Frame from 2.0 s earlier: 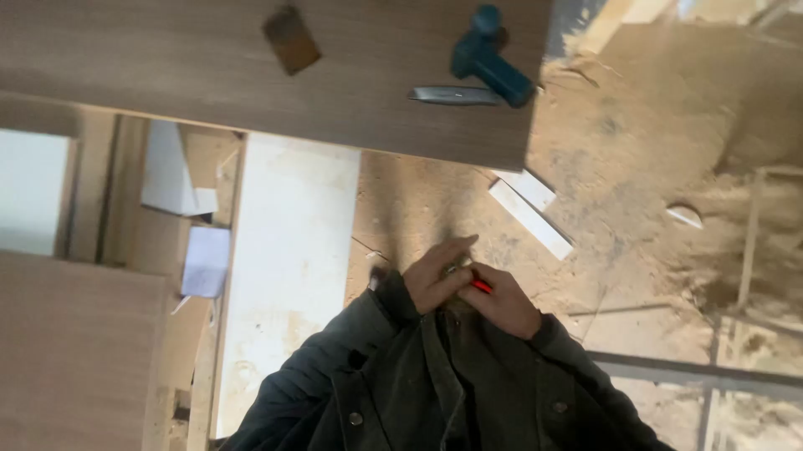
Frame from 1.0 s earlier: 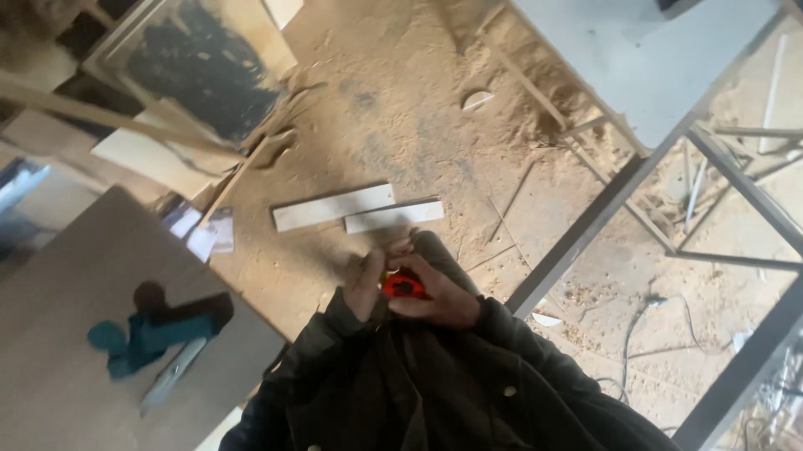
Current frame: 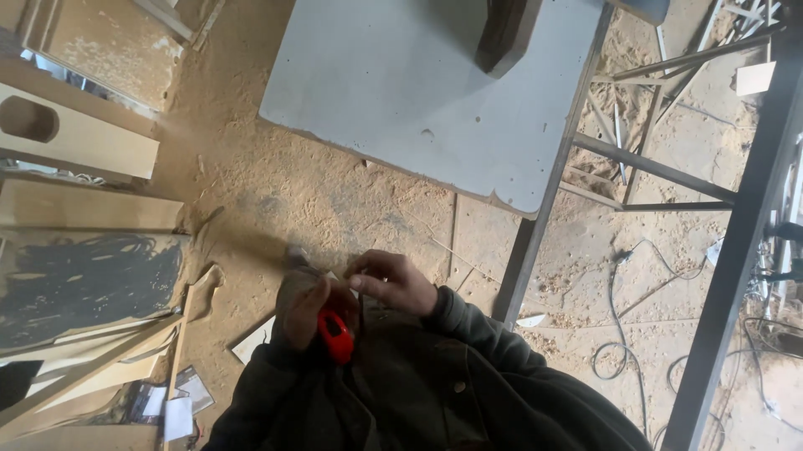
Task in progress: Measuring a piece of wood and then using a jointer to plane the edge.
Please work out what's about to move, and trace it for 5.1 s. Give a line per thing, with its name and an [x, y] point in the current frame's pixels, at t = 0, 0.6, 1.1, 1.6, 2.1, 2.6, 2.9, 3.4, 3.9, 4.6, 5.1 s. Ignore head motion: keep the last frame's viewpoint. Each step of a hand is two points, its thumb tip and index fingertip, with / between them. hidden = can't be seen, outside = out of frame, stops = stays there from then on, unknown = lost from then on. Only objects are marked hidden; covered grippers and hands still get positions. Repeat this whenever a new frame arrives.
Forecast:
red tape measure: [335, 336] [154, 192] [68, 45] outside outside outside outside outside outside outside outside
left hand: [316, 277]/[345, 305] [148, 140]/[208, 160] [102, 40]/[129, 55] outside outside outside outside outside outside outside outside
right hand: [355, 284]/[349, 276] [141, 149]/[126, 133] outside outside outside outside outside outside outside outside outside

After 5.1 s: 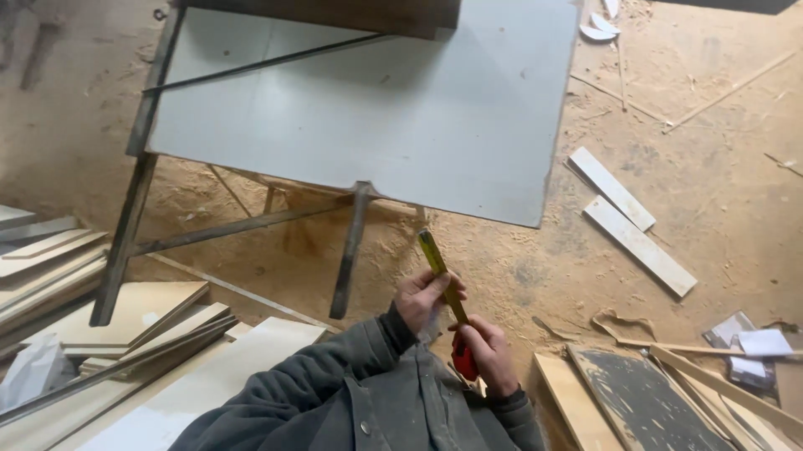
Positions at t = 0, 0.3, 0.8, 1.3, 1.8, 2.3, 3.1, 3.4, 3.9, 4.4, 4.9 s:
red tape measure: [465, 361] [591, 344] outside outside outside outside outside outside outside outside outside
left hand: [445, 278]/[457, 283] [531, 203]/[543, 206] [796, 178]/outside outside outside outside outside outside outside outside outside
right hand: [465, 326]/[452, 332] [583, 315]/[570, 314] outside/[801, 258] outside outside outside outside outside outside outside outside

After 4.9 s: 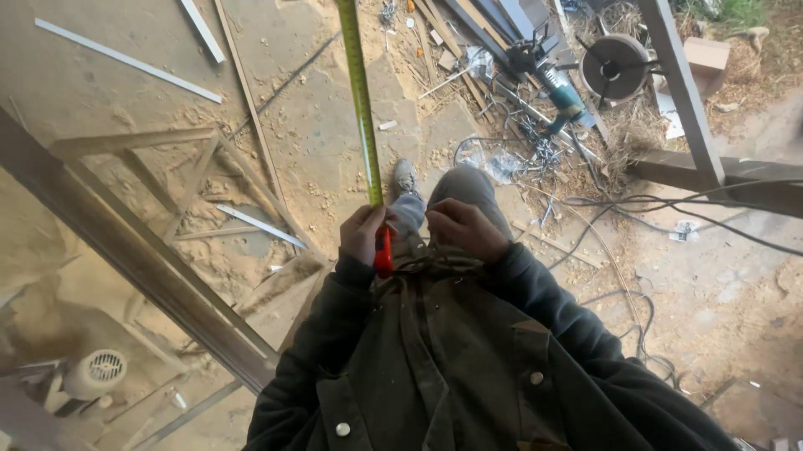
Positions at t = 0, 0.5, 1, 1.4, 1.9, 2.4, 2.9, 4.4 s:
red tape measure: [383, 252] [371, 108] outside [400, 3] [421, 21] [433, 23] [431, 21] outside
long dark grey wood strip: [514, 19] [514, 19] [514, 19] [514, 19] [514, 19] [514, 19] [514, 19] outside
left hand: [378, 207]/[388, 213] [372, 69]/[383, 72] outside outside outside/[435, 11] [448, 5]/[445, 16] [444, 7]/[441, 18] outside
right hand: [432, 218]/[428, 219] [418, 65]/[418, 75] outside outside outside outside outside outside

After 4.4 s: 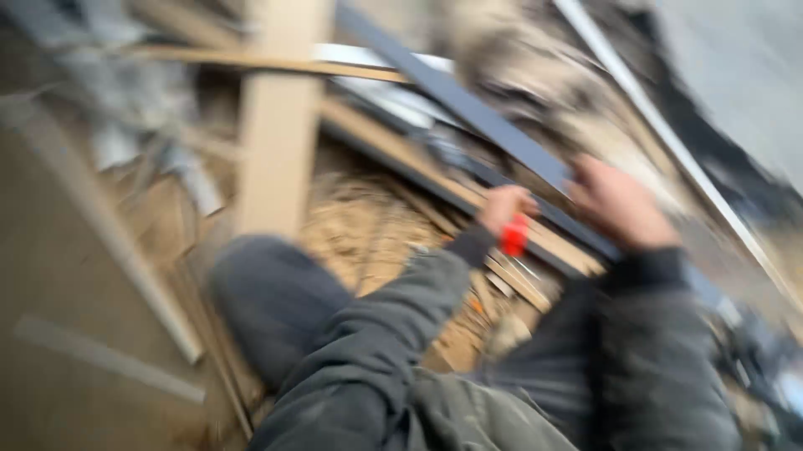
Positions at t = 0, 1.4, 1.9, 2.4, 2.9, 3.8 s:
long dark grey wood strip: [470, 110] [483, 142] [462, 127] [470, 117] [505, 133] [514, 82]
wide tan board: [281, 113] [273, 159] [275, 147] [269, 185] [259, 254] [212, 232]
left hand: [520, 188]/[526, 193] [302, 264]/[274, 256] [287, 257]/[273, 259] [285, 279]/[278, 276] [273, 299]/[268, 294] [260, 207]/[257, 208]
right hand: [564, 185]/[571, 176] [533, 217]/[551, 194] [523, 208]/[538, 183] [524, 181]/[537, 155] [526, 171]/[540, 145] [575, 103]/[580, 80]

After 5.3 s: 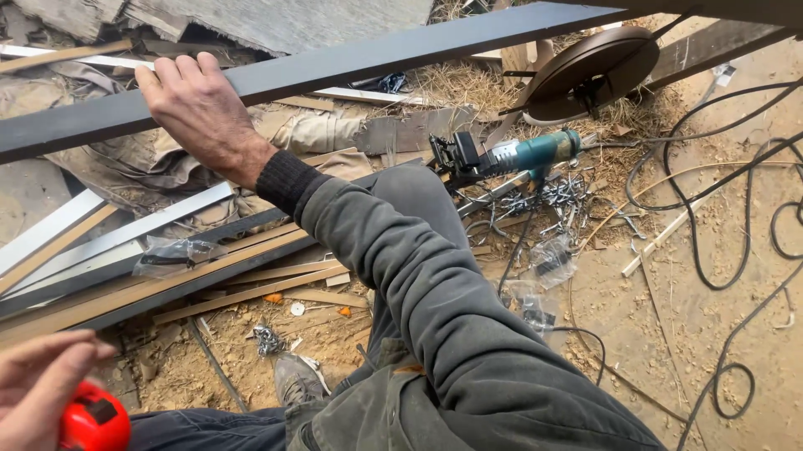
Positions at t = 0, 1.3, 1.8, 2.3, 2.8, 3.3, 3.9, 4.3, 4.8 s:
red tape measure: [88, 420] [139, 293] [63, 377] outside hidden hidden hidden hidden hidden
long dark grey wood strip: [251, 84] [12, 210] outside outside hidden hidden hidden hidden hidden
left hand: [82, 351]/[81, 343] outside/[92, 237] outside/[19, 322] outside unknown
right hand: [158, 87]/[163, 75] [152, 166]/[115, 150] [244, 273]/[233, 247] unknown

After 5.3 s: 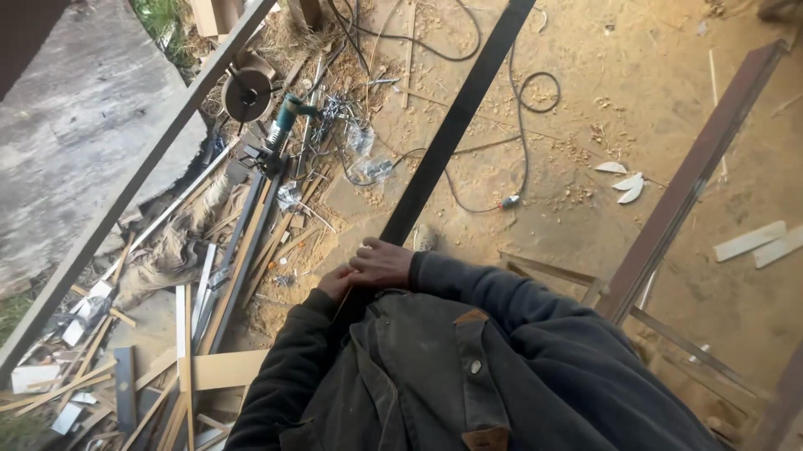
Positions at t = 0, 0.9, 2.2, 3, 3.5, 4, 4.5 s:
red tape measure: [361, 272] [457, 218] outside outside outside outside outside
long dark grey wood strip: [401, 223] [464, 148] outside outside outside outside outside
left hand: [358, 272]/[363, 268] [456, 209]/[454, 204] [601, 4]/outside outside outside outside outside
right hand: [364, 278]/[353, 276] [508, 161]/[515, 138] outside outside outside outside outside

